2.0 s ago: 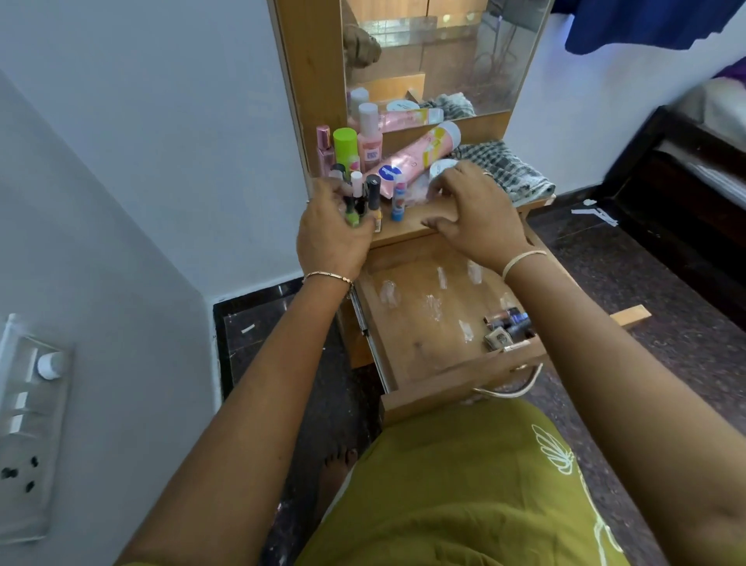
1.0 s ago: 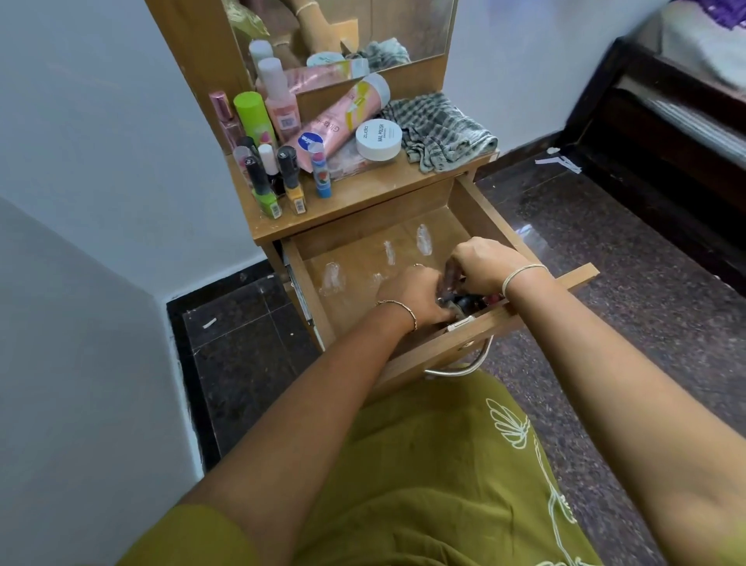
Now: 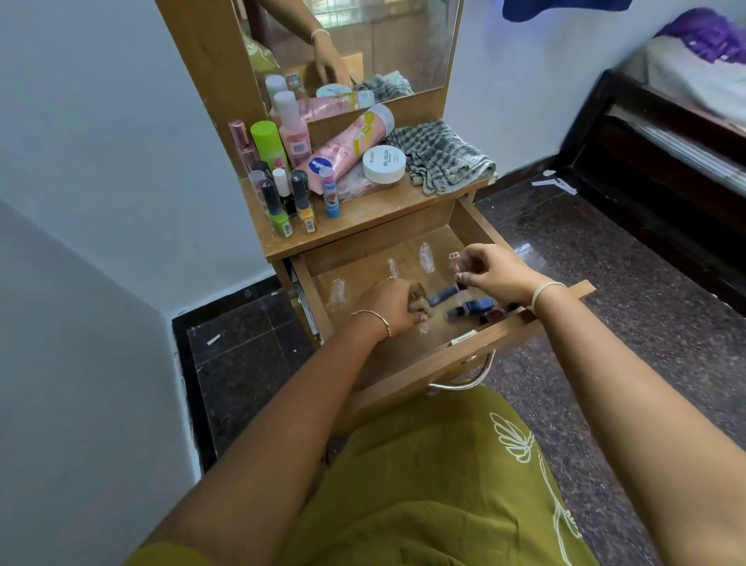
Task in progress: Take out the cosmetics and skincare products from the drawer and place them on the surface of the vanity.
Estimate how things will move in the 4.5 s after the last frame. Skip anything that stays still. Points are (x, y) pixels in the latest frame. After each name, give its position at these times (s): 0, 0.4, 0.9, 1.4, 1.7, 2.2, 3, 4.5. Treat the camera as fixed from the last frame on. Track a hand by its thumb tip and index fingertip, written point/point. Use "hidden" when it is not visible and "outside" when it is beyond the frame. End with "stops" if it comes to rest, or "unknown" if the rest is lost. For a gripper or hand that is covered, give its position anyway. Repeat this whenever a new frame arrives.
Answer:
clear nail polish bottle with black cap: (420, 305) (384, 235) (360, 164) (359, 176) stops
small peach lipstick tube: (458, 271) (448, 216) (385, 182) (377, 184) stops
small dark blue spray bottle: (473, 308) (473, 308) (473, 308) (473, 308) (473, 308) (473, 308) (459, 308) (350, 192)
left hand: (427, 319)/(425, 300) (400, 251)/(389, 238) (370, 170)/(354, 161) (362, 177)/(345, 161) (363, 174)/(357, 147) (379, 174)/(373, 141) (431, 320)/(435, 300) (345, 195)/(337, 158)
right hand: (456, 279)/(460, 274) (441, 224)/(451, 204) (399, 177)/(390, 165) (387, 173)/(380, 161) (391, 178)/(382, 160) (406, 194)/(414, 154) (460, 315)/(457, 306) (375, 220)/(363, 204)

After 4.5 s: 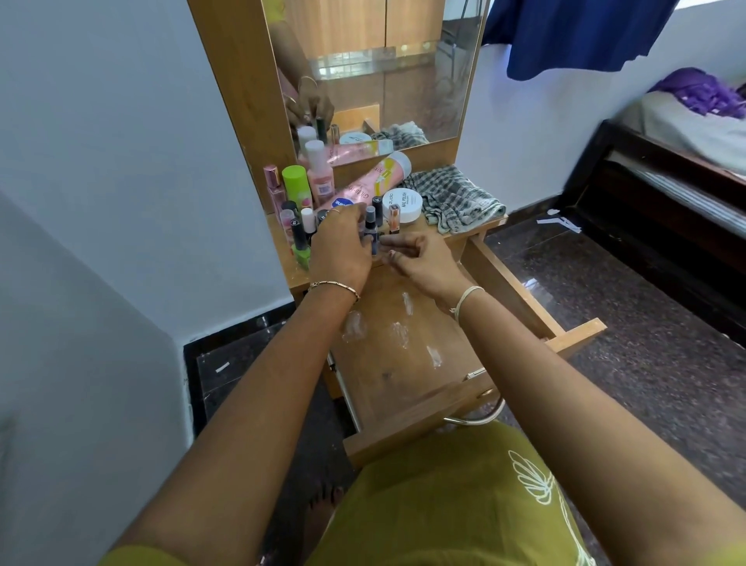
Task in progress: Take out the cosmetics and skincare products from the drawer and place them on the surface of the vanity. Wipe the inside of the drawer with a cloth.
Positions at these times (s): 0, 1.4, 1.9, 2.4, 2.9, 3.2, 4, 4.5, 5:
dark red nail polish bottle: hidden (504, 351) (499, 357) (453, 252) (417, 221) stops
checkered cloth: (455, 197) (455, 197) (455, 197) (455, 197) (455, 197) (455, 197) (433, 177) (494, 215) (433, 274)
left hand: (367, 233)/(360, 200) (437, 336)/(445, 321) (436, 332)/(437, 318) (407, 293)/(409, 279) (402, 283)/(398, 246) (406, 281)/(401, 243) (414, 277)/(404, 244) (338, 307)/(324, 295) (317, 296)/(320, 301)
right hand: (393, 256)/(381, 241) (508, 342)/(506, 338) (507, 357)/(503, 354) (454, 250)/(453, 246) (424, 216)/(423, 205) (454, 216)/(445, 196) (457, 192)/(457, 191) (523, 223)/(523, 229) (454, 299)/(464, 283)

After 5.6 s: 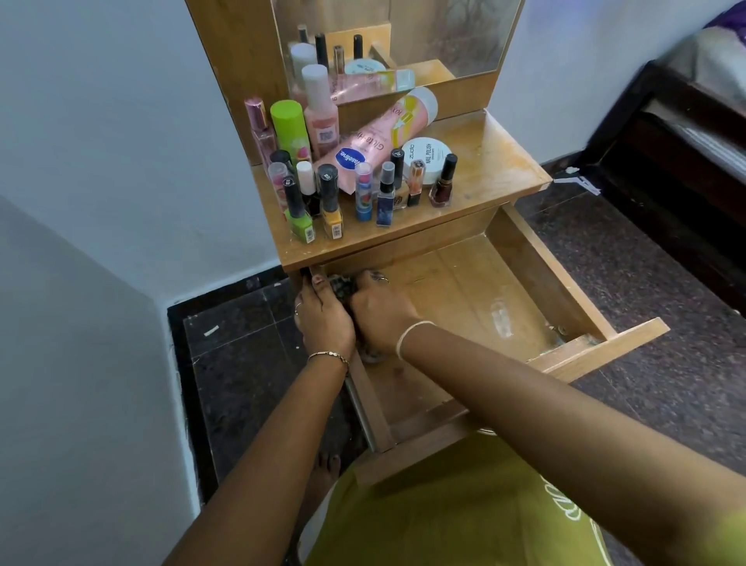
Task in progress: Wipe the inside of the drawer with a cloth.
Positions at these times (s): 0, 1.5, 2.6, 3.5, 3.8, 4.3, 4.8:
checkered cloth: (344, 292) (477, 262) (389, 365) (448, 373) (378, 360) (370, 300) (474, 252)
left hand: (312, 277)/(312, 270) (321, 274)/(308, 267) (325, 269)/(313, 265) (318, 275)/(308, 268) (316, 277)/(308, 269) (318, 276)/(310, 268) (328, 274)/(314, 267)
right hand: (361, 310)/(357, 299) (492, 277)/(495, 269) (411, 367)/(391, 365) (479, 365)/(453, 372) (395, 342)/(367, 344) (392, 313)/(388, 294) (487, 289)/(496, 264)

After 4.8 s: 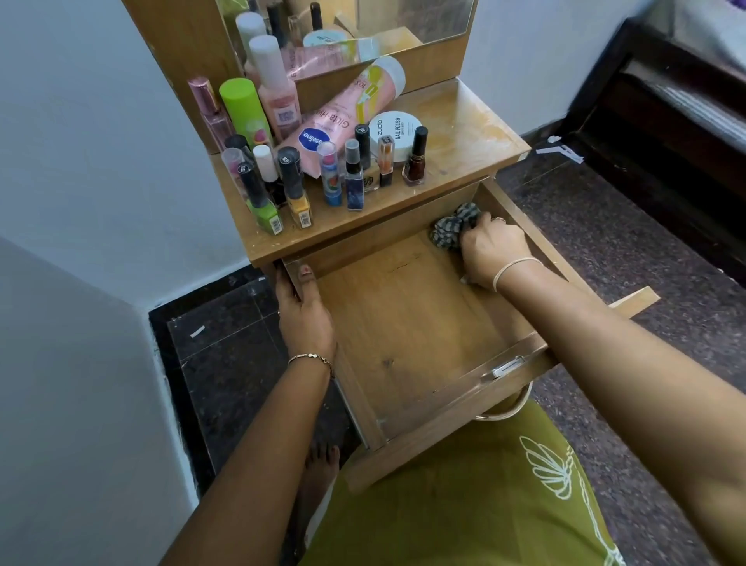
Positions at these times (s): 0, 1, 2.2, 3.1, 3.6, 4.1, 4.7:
checkered cloth: (455, 230) (457, 363) (364, 270) (478, 260) (467, 254) (355, 304) (463, 313)
right hand: (471, 268)/(478, 242) (429, 356)/(457, 376) (383, 300)/(373, 270) (489, 293)/(493, 261) (476, 271)/(488, 252) (356, 322)/(353, 314) (484, 321)/(478, 292)

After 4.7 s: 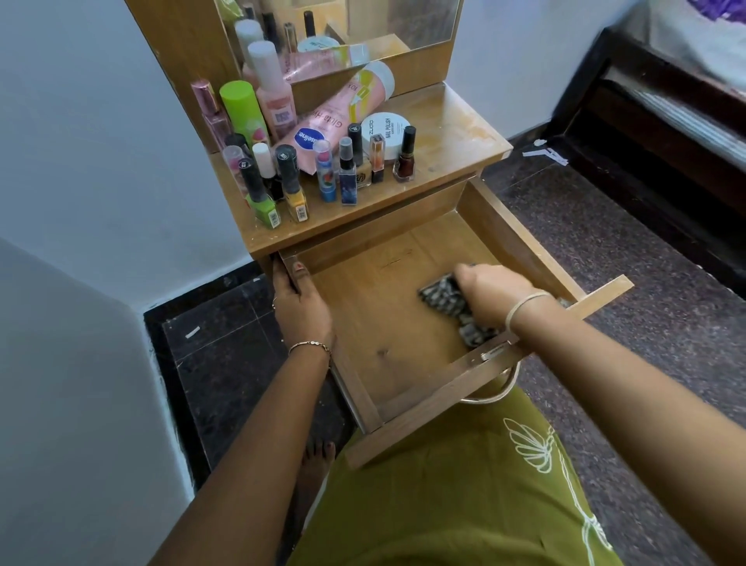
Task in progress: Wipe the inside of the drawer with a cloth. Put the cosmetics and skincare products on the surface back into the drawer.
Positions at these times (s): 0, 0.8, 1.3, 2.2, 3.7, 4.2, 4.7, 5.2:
small dark blue spray bottle: (347, 174) (347, 174) (347, 174) (347, 174) (347, 174) (347, 174) (349, 177) (412, 202)
dark red nail polish bottle: (406, 156) (406, 156) (406, 156) (406, 156) (406, 156) (406, 156) (405, 162) (467, 184)
checkered cloth: (452, 303) (441, 228) (346, 272) (383, 337) (437, 102) (461, 95) stops
left hand: (294, 264)/(283, 253) (294, 261)/(284, 252) (292, 261)/(279, 252) (293, 266)/(281, 260) (377, 232)/(380, 215) (351, 146)/(329, 108) (334, 158)/(339, 124) (411, 188)/(405, 171)
right hand: (473, 310)/(466, 283) (453, 246)/(464, 226) (356, 281)/(360, 272) (390, 332)/(366, 321) (451, 94)/(461, 72) (421, 139)/(410, 111) (413, 147)/(410, 129) (487, 170)/(482, 153)

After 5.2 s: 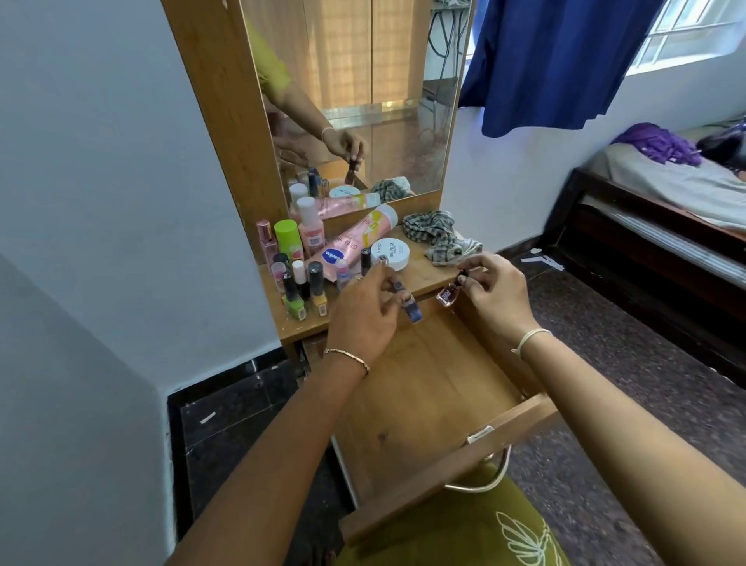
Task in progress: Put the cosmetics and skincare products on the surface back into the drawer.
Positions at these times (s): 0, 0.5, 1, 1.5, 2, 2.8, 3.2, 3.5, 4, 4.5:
small dark blue spray bottle: (408, 303) (433, 321) (447, 311) (453, 311) (450, 311) stops
dark red nail polish bottle: (451, 291) (465, 314) (460, 310) (464, 311) (453, 309) stops
pink Vaseline lotion tube: (353, 242) (353, 242) (353, 242) (353, 242) (353, 242) (364, 230) (363, 229) (368, 211) (404, 145) (450, 290)
left hand: (404, 294)/(400, 282) (434, 314)/(431, 307) (449, 307)/(443, 299) (450, 308)/(445, 296) (435, 291)/(427, 289) (367, 242)/(346, 230) (370, 240)/(351, 227) (374, 223)/(355, 209) (398, 164)/(383, 134) (443, 307)/(439, 290)
right hand: (465, 281)/(460, 269) (471, 302)/(467, 297) (468, 303)/(468, 300) (470, 298)/(470, 298) (445, 268)/(445, 263) (382, 209)/(396, 222) (376, 203)/(385, 220) (391, 184)/(398, 199) (445, 100)/(453, 107) (459, 235)/(471, 233)

